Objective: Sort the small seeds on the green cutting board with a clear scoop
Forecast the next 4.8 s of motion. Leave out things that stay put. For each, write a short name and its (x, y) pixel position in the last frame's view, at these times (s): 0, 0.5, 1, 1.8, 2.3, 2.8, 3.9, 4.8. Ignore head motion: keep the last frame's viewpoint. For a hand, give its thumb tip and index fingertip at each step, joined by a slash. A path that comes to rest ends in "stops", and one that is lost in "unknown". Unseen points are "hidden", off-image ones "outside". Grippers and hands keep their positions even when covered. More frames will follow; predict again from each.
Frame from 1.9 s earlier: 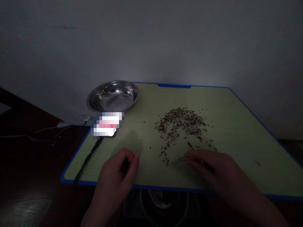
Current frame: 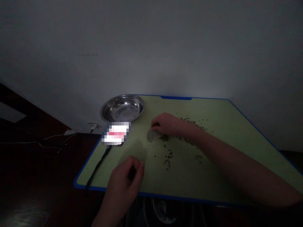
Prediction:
clear plastic semicircular scoop: (154, 134) (178, 146) (203, 167) (185, 178) (192, 185) (186, 184) (179, 160) (182, 172)
pile of small seeds: (182, 134) (183, 128) (187, 131) stops
right hand: (153, 129)/(152, 130) (179, 140)/(178, 142) (204, 158)/(198, 159) (184, 168)/(179, 170) (193, 175)/(186, 177) (189, 175)/(183, 177) (181, 153)/(178, 154) (185, 162)/(180, 165)

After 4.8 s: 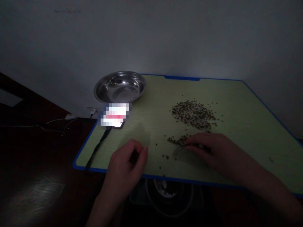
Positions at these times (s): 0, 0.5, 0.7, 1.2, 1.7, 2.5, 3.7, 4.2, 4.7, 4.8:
clear plastic semicircular scoop: (186, 155) (183, 152) (180, 152) (187, 162) (181, 154) (169, 167) (179, 155) (199, 135) (173, 132) (167, 129)
pile of small seeds: (194, 115) (194, 116) (194, 115) (194, 115) (193, 115) (193, 116) (193, 116) (192, 113) (194, 108) (195, 105)
right hand: (190, 146)/(184, 148) (185, 143)/(180, 144) (181, 142)/(178, 144) (188, 154)/(185, 158) (183, 145)/(178, 147) (169, 158)/(167, 163) (182, 147)/(178, 151) (199, 126)/(197, 128) (174, 125)/(173, 127) (167, 123)/(167, 125)

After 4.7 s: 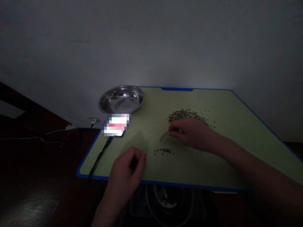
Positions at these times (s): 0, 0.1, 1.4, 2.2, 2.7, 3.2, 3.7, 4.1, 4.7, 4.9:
clear plastic semicircular scoop: (169, 139) (164, 136) (205, 154) (192, 173) (203, 157) (197, 159) (186, 168) (187, 176) (182, 176) (185, 173)
pile of small seeds: (187, 117) (187, 114) (189, 123) stops
left hand: (143, 154)/(140, 164) (141, 154)/(139, 164) (135, 150)/(134, 160) (137, 151)/(135, 161) stops
right hand: (170, 133)/(169, 134) (163, 131)/(163, 132) (207, 150)/(203, 151) (191, 166)/(188, 170) (206, 150)/(202, 152) (200, 151)/(196, 154) (187, 159)/(184, 163) (190, 168)/(187, 174) (185, 168)/(182, 175) (186, 167)/(183, 173)

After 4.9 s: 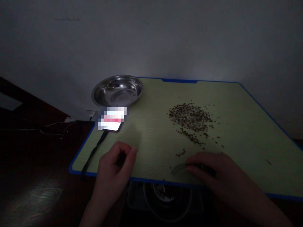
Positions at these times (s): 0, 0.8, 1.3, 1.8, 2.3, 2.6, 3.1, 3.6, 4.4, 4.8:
clear plastic semicircular scoop: (185, 172) (173, 171) (199, 148) (195, 166) (188, 156) (196, 159) (188, 157) (187, 156) (177, 174) (182, 162)
right hand: (187, 166)/(183, 171) (181, 164)/(176, 168) (202, 141)/(198, 144) (200, 158)/(195, 164) (192, 146)/(187, 149) (197, 149)/(192, 154) (192, 150)/(188, 154) (190, 148)/(187, 152) (179, 166)/(176, 171) (186, 152)/(182, 156)

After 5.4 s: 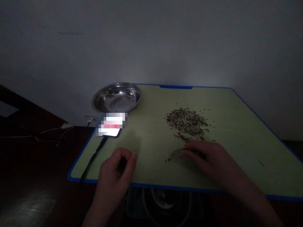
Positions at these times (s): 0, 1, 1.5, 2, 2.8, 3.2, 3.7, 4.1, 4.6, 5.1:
clear plastic semicircular scoop: (183, 158) (179, 152) (182, 159) (185, 154) (167, 176) (197, 154) (196, 160) (193, 157) (194, 165) (189, 167)
right hand: (186, 150)/(182, 153) (180, 144)/(178, 147) (186, 151)/(183, 156) (187, 147)/(184, 151) (168, 167)/(168, 173) (203, 148)/(200, 150) (200, 152)/(195, 155) (196, 149)/(191, 152) (194, 156)/(190, 160) (189, 162)/(186, 168)

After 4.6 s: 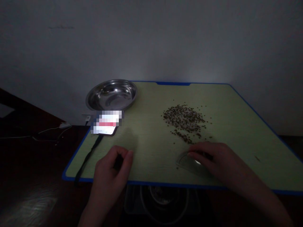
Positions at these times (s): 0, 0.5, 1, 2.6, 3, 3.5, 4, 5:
clear plastic semicircular scoop: (190, 162) (184, 165) (186, 146) (195, 98) (191, 108) (236, 117) (212, 129) (180, 116)
pile of small seeds: (184, 120) (184, 120) (184, 118) (183, 123) (182, 122) (181, 122) (182, 123) (178, 123)
right hand: (190, 153)/(186, 158) (185, 159)/(182, 166) (187, 138)/(188, 140) (198, 96)/(194, 98) (193, 105)/(193, 104) (239, 110)/(236, 112) (217, 125)/(212, 123) (181, 109)/(177, 104)

